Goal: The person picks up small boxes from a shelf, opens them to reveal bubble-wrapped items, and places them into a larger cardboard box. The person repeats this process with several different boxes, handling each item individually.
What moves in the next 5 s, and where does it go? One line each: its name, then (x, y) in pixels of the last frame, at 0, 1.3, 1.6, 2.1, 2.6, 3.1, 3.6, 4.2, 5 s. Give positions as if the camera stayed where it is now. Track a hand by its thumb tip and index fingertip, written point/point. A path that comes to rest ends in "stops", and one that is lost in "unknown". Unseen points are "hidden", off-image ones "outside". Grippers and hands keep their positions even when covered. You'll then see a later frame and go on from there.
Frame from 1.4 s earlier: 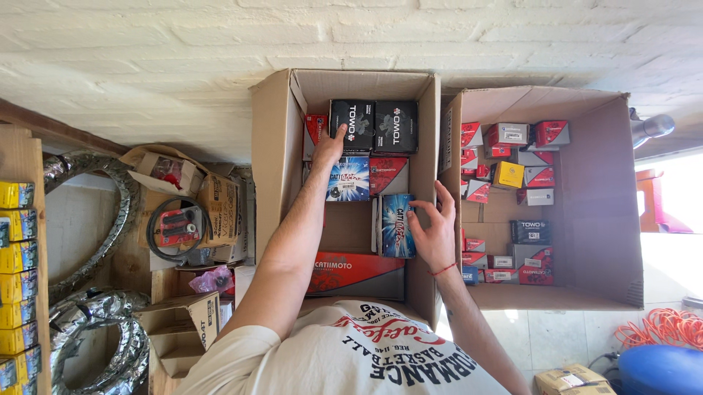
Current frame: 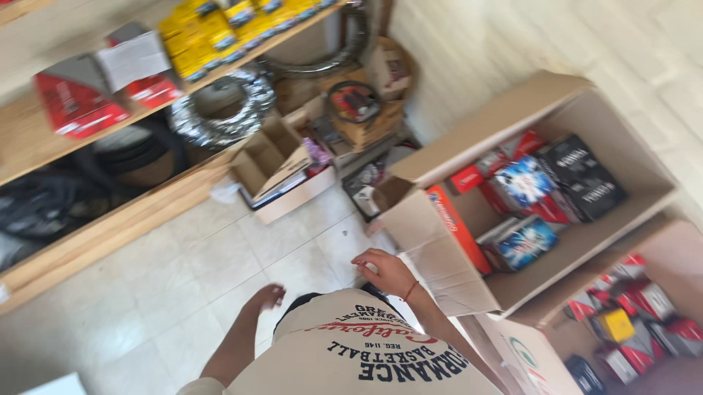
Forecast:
left hand: (290, 286)/(289, 287) (166, 342)/(175, 341) (140, 351)/(153, 351) outside outside/(3, 320) outside outside outside outside
right hand: (360, 266)/(353, 264) (239, 197)/(242, 200) (204, 214)/(211, 216) (147, 240)/(152, 239) (50, 224)/(56, 224) (78, 220)/(87, 221) (2, 268)/(12, 266) outside outside

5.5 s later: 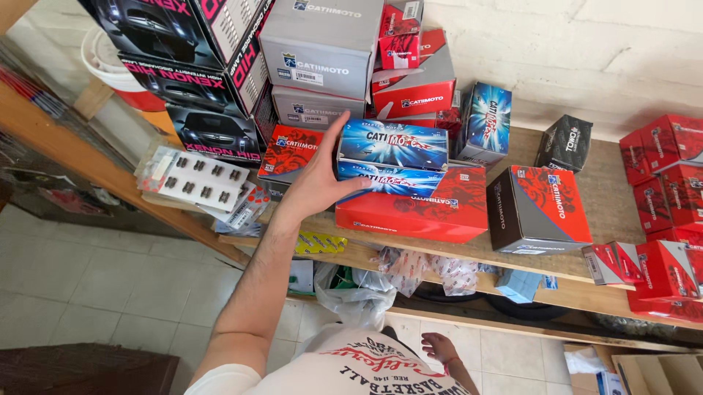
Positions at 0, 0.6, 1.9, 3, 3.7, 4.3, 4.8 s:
blue Catimoto box with starburst print: (391, 159) (398, 153) (630, 366) outside outside outside outside
left hand: (369, 181)/(349, 114) (382, 186)/(364, 133) (643, 359)/(633, 297) outside outside outside outside
right hand: (423, 334)/(419, 333) (425, 313)/(419, 309) (608, 389)/(661, 391) outside outside outside outside

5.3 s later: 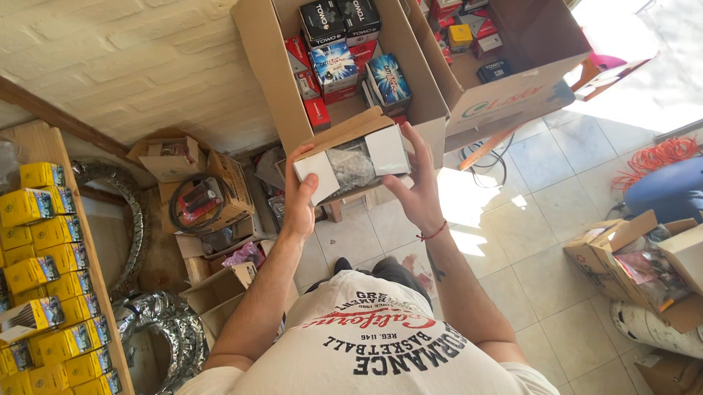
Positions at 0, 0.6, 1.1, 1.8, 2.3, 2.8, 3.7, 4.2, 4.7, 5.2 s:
blue Catimoto box with starburst print: (351, 162) (373, 110) (379, 77) (365, 71) (357, 64) (359, 52) (337, 52) (339, 59) (340, 50) (340, 52)
bubble-wrapped round part: (351, 167) (382, 101) (396, 62) (374, 57) (361, 53) (356, 37) (337, 43) (341, 54) (348, 56) (349, 56)
left hand: (313, 174)/(309, 145) (358, 98)/(339, 81) (367, 65)/(345, 57) (340, 46)/(329, 31) (346, 38)/(317, 15) (317, 27)/(314, 17) (308, 39)/(310, 53) (316, 50)/(301, 39) (343, 64)/(343, 48) (340, 51)/(339, 51)
right hand: (380, 176)/(408, 124) (399, 99)/(409, 54) (443, 45)/(437, 2) (399, 59)/(392, 30) (388, 61)/(387, 42) (391, 36)/(387, 20) (360, 25)/(354, 18) (360, 42)/(361, 33) (386, 13)/(376, 1) (393, 42)/(383, 37)

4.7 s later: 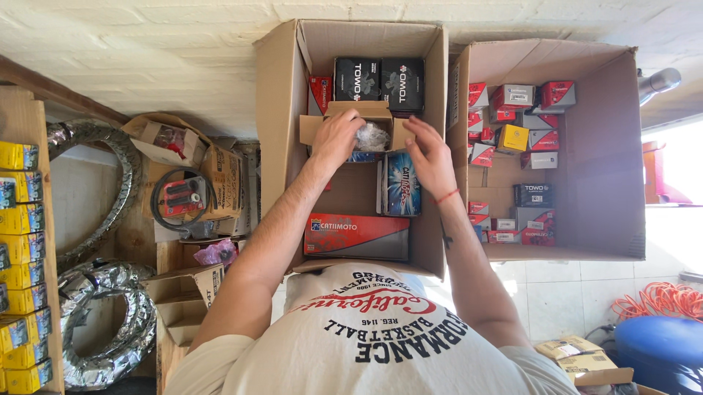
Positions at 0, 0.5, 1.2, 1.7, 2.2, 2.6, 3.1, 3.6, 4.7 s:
blue Catimoto box with starburst print: (358, 128) (357, 129) (356, 127) (352, 120) (350, 118) (348, 116) (348, 113) (342, 115) (342, 115)
bubble-wrapped round part: (365, 136) (366, 137) (366, 134) (362, 129) (362, 131) (361, 127) (364, 117) (378, 125) (375, 142)
left hand: (358, 142)/(362, 127) (357, 130)/(357, 127) (355, 141)/(358, 128) (352, 137)/(350, 120) (350, 134)/(350, 128) (344, 133)/(348, 123) (332, 119)/(344, 102) (362, 130)/(364, 116) (346, 158)/(348, 146)
right hand: (411, 140)/(404, 121) (408, 171)/(398, 162) (373, 172)/(389, 144) (376, 172)/(387, 140) (379, 164)/(384, 140) (380, 163)/(384, 139) (376, 155)/(395, 125) (371, 144)/(397, 111) (373, 165)/(394, 134)

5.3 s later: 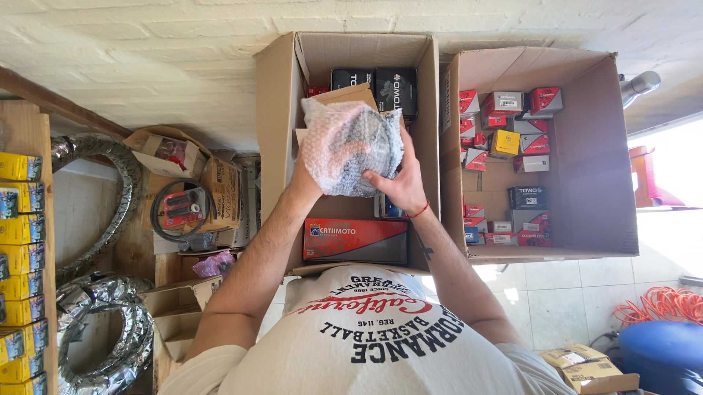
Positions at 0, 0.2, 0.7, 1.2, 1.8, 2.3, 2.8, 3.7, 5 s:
bubble-wrapped round part: (360, 149) (359, 148) (352, 153) (349, 158) (351, 154) (349, 161) (348, 171) (393, 139) (392, 121)
left hand: (391, 141)/(359, 117) (388, 136)/(362, 104) (373, 141)/(359, 109) (347, 127)/(345, 134) (350, 127)/(351, 113) (375, 140)/(366, 121) (348, 136)/(355, 138) (358, 172)/(349, 163) (376, 169)/(377, 155)
right hand: (364, 173)/(397, 119) (361, 176)/(389, 131) (358, 179)/(377, 131) (355, 182)/(377, 133) (360, 177)/(383, 128) (358, 189)/(370, 133) (358, 197)/(360, 153) (399, 157)/(402, 133) (398, 148)/(402, 129)

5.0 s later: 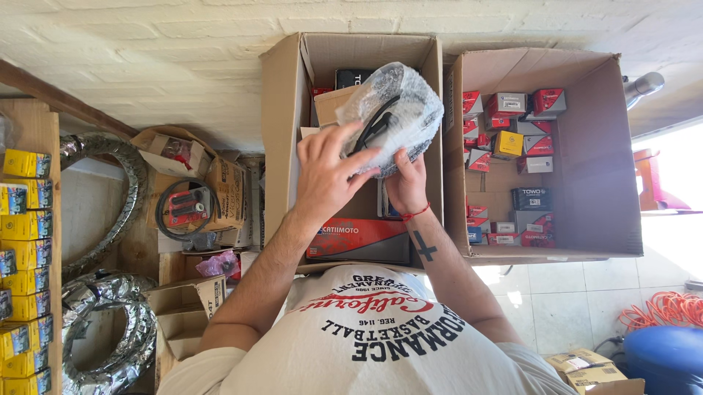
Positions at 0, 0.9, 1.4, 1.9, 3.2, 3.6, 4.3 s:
blue Catimoto box with starburst print: (334, 115) (334, 115) (334, 115) (334, 115) (359, 114) (358, 116) (348, 117)
bubble-wrapped round part: (393, 118) (378, 133) (375, 123) (343, 119) (370, 121) (368, 125) (347, 123)
left hand: (378, 165)/(378, 151) (335, 136)/(330, 131) (383, 170)/(355, 103) (368, 139)/(334, 104) (353, 146)/(366, 113) (361, 136)/(360, 122) (335, 154)/(318, 147)
right hand: (400, 145)/(404, 127) (381, 154)/(395, 131) (365, 147)/(384, 120) (394, 110)/(381, 98) (411, 123)/(411, 123) (407, 122)/(408, 122) (373, 125)/(386, 116)

